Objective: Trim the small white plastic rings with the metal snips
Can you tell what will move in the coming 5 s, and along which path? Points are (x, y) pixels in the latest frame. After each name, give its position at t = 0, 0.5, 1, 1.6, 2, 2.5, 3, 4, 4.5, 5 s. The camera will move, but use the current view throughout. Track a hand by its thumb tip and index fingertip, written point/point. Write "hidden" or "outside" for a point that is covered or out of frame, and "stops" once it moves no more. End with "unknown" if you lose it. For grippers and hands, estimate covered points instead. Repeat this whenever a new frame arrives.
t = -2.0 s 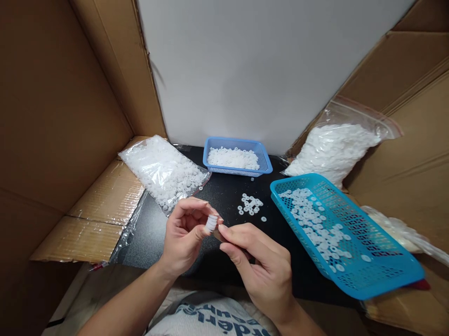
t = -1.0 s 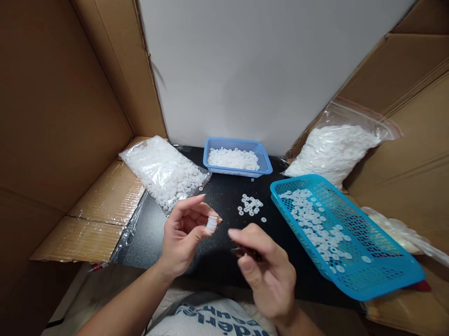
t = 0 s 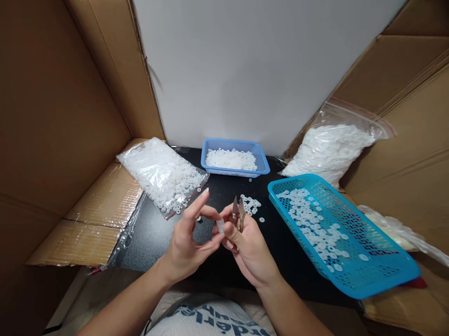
metal snips: (238, 215) (233, 210) (240, 150) (205, 217) (227, 222) (244, 234) (244, 232) (244, 230) (237, 235) (233, 236)
stack of white plastic rings: hidden hidden hidden (197, 218) (209, 225) (222, 234) (222, 234) (222, 228) (216, 229) (216, 223)
left hand: (221, 232)/(206, 191) (222, 227)/(198, 183) (182, 213)/(189, 209) (189, 212)/(191, 210) (212, 220)/(212, 208) (225, 226)/(226, 208) (227, 230)/(227, 203) (211, 209)/(216, 197) (216, 215)/(214, 192) (219, 220)/(211, 196)
right hand: (225, 216)/(222, 218) (222, 208)/(218, 218) (229, 147)/(231, 147) (196, 220)/(199, 220) (203, 234)/(209, 223) (216, 246)/(219, 231) (217, 245)/(220, 230) (217, 233)/(220, 226) (217, 230)/(216, 227) (219, 226)/(215, 222)

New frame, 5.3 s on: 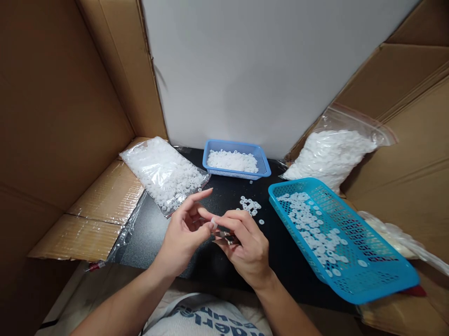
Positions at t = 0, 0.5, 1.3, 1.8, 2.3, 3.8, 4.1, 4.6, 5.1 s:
metal snips: (226, 236) (239, 230) (236, 227) (237, 228) (237, 231) (236, 202) (244, 155) (200, 215) (206, 202)
stack of white plastic rings: (213, 225) (217, 222) (218, 227) (218, 228) (217, 231) (224, 198) hidden hidden hidden
left hand: (220, 221)/(213, 193) (217, 211)/(218, 194) (221, 221)/(224, 205) (220, 221)/(221, 211) (221, 224)/(221, 215) (177, 199)/(185, 202) (179, 213)/(184, 210) (177, 215)/(180, 215) (184, 216)/(190, 215)
right hand: (217, 226)/(210, 222) (214, 229)/(217, 222) (213, 234)/(217, 224) (211, 237)/(215, 223) (211, 238)/(215, 228) (220, 199)/(224, 192) (234, 153)/(237, 151) (195, 217)/(195, 215) (193, 200)/(197, 201)

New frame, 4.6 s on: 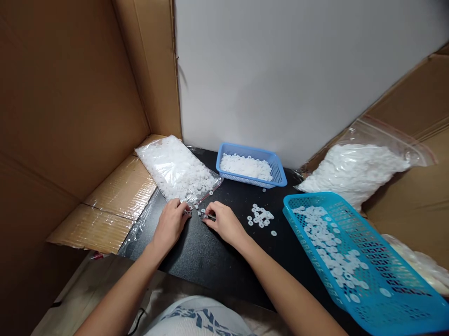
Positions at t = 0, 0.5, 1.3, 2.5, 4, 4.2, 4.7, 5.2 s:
metal snips: (210, 217) (218, 204) (226, 204) (260, 232) (265, 246) (264, 246) (260, 245) (260, 242)
stack of white plastic rings: hidden hidden hidden (237, 224) (243, 236) (243, 238) (242, 239) (242, 242)
left hand: (187, 214)/(190, 215) (195, 216)/(200, 216) (194, 216)/(201, 218) (243, 231)/(236, 198) (249, 232)/(249, 207) (253, 235)/(253, 211) (251, 236)/(250, 218) (250, 232)/(246, 223)
right hand: (205, 219)/(205, 216) (205, 201)/(208, 202) (213, 204)/(215, 206) (235, 232)/(234, 219) (231, 245)/(240, 229) (230, 247)/(241, 231) (229, 247)/(240, 231) (228, 250)/(239, 232)

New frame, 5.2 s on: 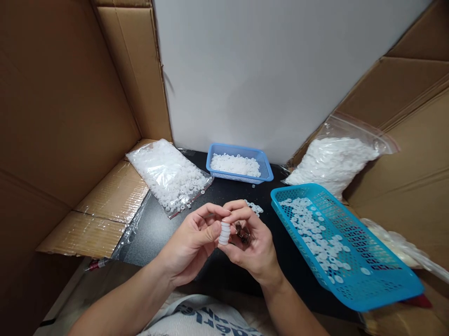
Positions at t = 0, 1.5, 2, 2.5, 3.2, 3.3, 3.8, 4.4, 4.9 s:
metal snips: (242, 232) (239, 232) (240, 230) (256, 249) (271, 217) (249, 224) (237, 228) (234, 227) (232, 226)
stack of white plastic rings: (224, 233) (223, 235) (224, 229) (221, 219) (227, 221) (226, 223) (227, 224) stops
right hand: (215, 243)/(223, 225) (214, 243)/(219, 225) (217, 236)/(219, 222) (230, 228)/(229, 234) (273, 222)/(266, 198) (255, 227)/(247, 202) (245, 230)/(231, 211) (243, 230)/(227, 210) (243, 230)/(227, 209)

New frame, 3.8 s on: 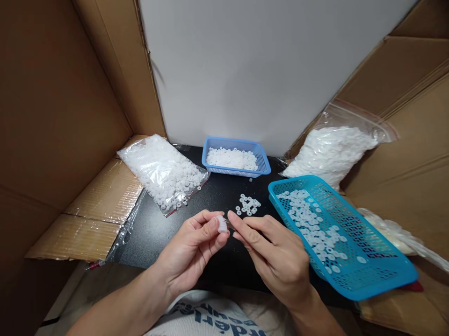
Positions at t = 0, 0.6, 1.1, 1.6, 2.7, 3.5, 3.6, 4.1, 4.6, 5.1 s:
metal snips: (232, 228) (230, 227) (227, 226) (226, 226) (240, 228) (230, 233) (230, 233) (231, 237) (261, 230) (242, 232)
left hand: (226, 218)/(218, 217) (225, 221)/(218, 218) (224, 221)/(217, 218) (224, 222)/(217, 220) (226, 228)/(214, 221) (224, 228)/(216, 227) (224, 226)/(216, 227) (225, 227)/(217, 229) (225, 228)/(218, 219) (227, 225)/(227, 211)
right hand: (241, 229)/(225, 210) (239, 230)/(222, 210) (239, 230)/(221, 210) (239, 229)/(219, 209) (244, 231)/(235, 208) (241, 232)/(228, 219) (241, 232)/(226, 218) (241, 232)/(222, 217) (243, 233)/(238, 199) (221, 233)/(218, 223)

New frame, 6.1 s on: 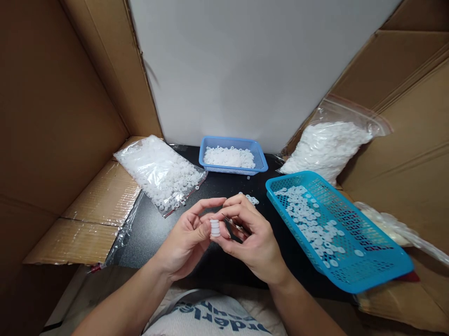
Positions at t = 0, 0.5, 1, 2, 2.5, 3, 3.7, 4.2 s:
metal snips: (233, 229) (232, 227) (233, 230) (232, 220) (228, 214) (251, 165) (196, 187) (199, 202)
stack of white plastic rings: (215, 228) (212, 226) (210, 228) (216, 228) (217, 223) (240, 160) hidden hidden
left hand: (220, 222)/(224, 203) (216, 218)/(217, 201) (213, 220)/(218, 203) (219, 229)/(219, 209) (223, 223)/(217, 208) (188, 208)/(192, 220) (182, 207)/(190, 201) (187, 212)/(190, 211)
right hand: (212, 231)/(213, 221) (212, 229)/(210, 220) (210, 231)/(209, 222) (212, 236)/(211, 221) (215, 231)/(209, 216) (236, 161)/(239, 158) (188, 190)/(189, 183) (190, 206)/(190, 198)

